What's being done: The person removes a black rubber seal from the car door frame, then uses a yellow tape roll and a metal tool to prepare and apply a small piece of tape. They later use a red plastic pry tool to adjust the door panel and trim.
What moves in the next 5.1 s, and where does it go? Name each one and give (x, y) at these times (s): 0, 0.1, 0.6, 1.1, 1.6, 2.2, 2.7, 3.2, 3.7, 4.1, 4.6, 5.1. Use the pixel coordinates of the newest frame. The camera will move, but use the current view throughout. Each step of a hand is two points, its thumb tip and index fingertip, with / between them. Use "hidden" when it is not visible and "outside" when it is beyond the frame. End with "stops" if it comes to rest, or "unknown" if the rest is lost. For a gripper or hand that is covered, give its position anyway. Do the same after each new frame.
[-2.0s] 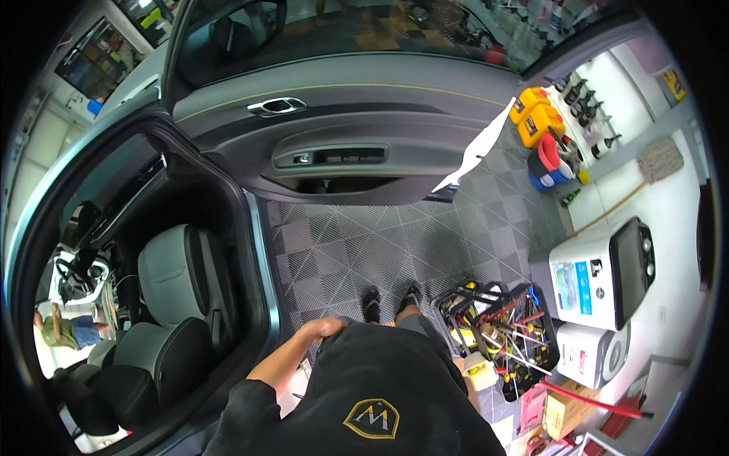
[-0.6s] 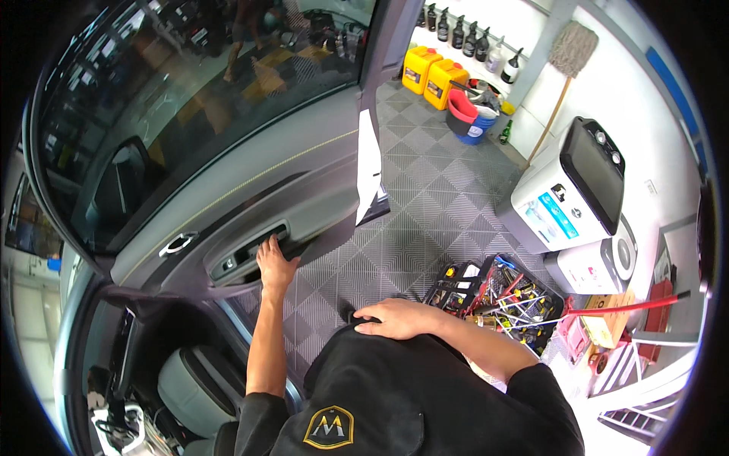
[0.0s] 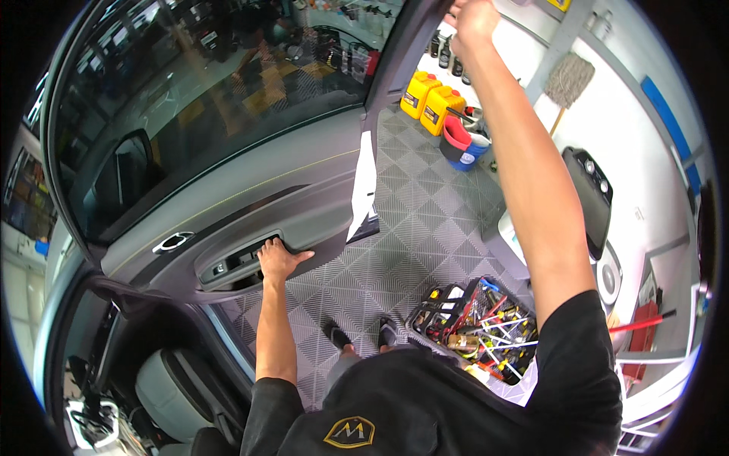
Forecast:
red plastic pry tool: hidden hidden hidden hidden hidden hidden hidden hidden (494, 303) (416, 251) (368, 155) (352, 168)
left hand: (311, 254)/(277, 245) (298, 259)/(268, 250) (286, 256)/(268, 247) (274, 267)/(256, 253) (352, 134)/(337, 113) (336, 127)/(334, 104) (322, 116)/(322, 93) (341, 115)/(338, 92) (347, 131)/(345, 102) (334, 142)/(334, 110) (335, 147)/(333, 115) (332, 144)/(332, 109)
right hand: outside outside outside outside outside outside (449, 331)/(448, 328) (458, 307)/(459, 307) (476, 299)/(479, 297) (415, 271)/(413, 273) (398, 173)/(394, 165) (379, 207)/(374, 178)

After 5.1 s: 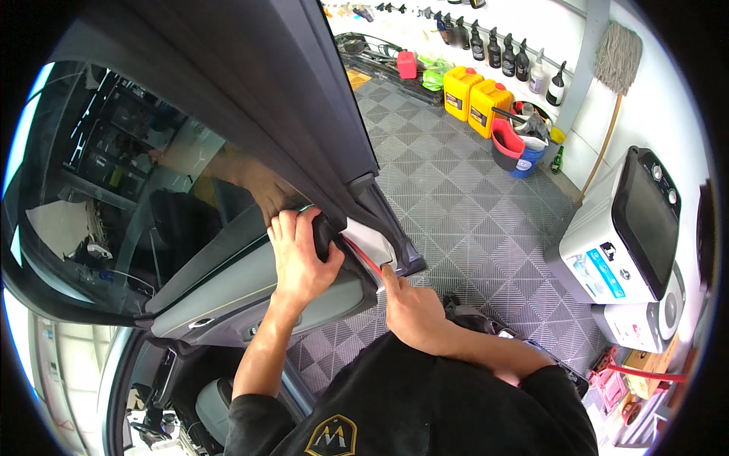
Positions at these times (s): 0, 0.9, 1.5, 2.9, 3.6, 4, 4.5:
red plastic pry tool: (363, 258) (376, 264) (360, 260) (409, 325) (353, 356) (321, 356) (297, 387)
left hand: (328, 245)/(315, 209) (319, 256)/(306, 214) (322, 252)/(312, 212) (295, 359)/(290, 352) (398, 442)/(402, 442) (347, 436)/(350, 434) unknown
right hand: (394, 302)/(388, 268) (401, 282)/(391, 261) (386, 286)/(377, 258) (418, 338)/(418, 338) (366, 356)/(365, 353) (334, 354)/(336, 351) (306, 385)/(309, 383)

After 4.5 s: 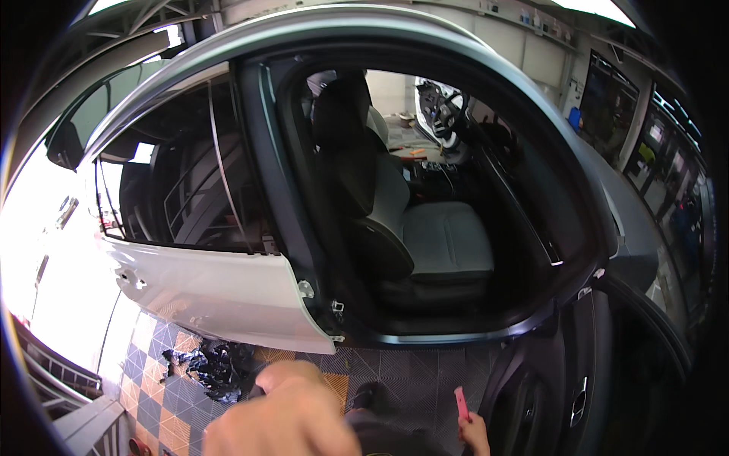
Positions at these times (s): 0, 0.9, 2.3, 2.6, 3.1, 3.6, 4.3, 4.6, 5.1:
red plastic pry tool: (462, 406) (457, 393) outside outside outside outside outside stops
left hand: outside (398, 387)/(374, 403) (388, 453)/(389, 447) (391, 423)/(391, 416) (427, 443)/(424, 439) outside outside outside outside
right hand: (459, 419)/(459, 423) (455, 404)/(453, 407) outside outside outside outside outside stops

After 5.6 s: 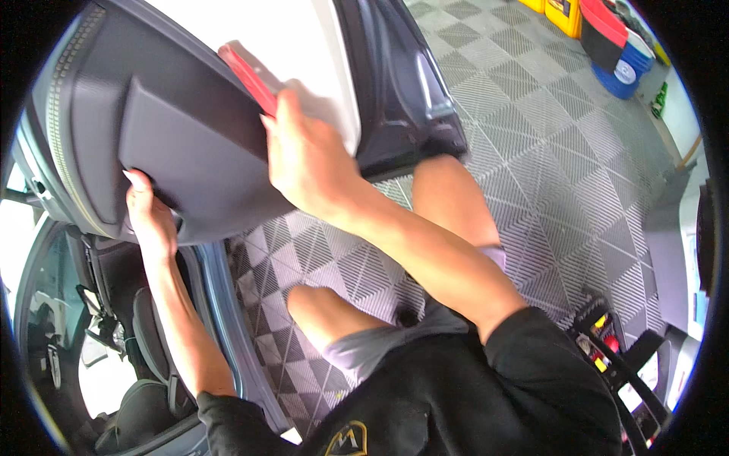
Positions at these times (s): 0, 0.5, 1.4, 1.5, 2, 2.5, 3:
red plastic pry tool: (249, 80) (325, 153) (339, 121) (343, 120) (367, 163) (396, 200) (385, 186)
left hand: (130, 170)/(154, 149) (120, 183)/(147, 185) (142, 157)/(164, 179) (141, 156)/(169, 171) (201, 251)/(213, 240) (290, 214)/(316, 183) (302, 211)/(318, 176)
right hand: (272, 127)/(284, 114) (348, 195)/(349, 177) (372, 156)/(382, 148) (371, 151)/(384, 146) (379, 192)/(386, 191) (406, 230)/(397, 200) (412, 218)/(400, 179)

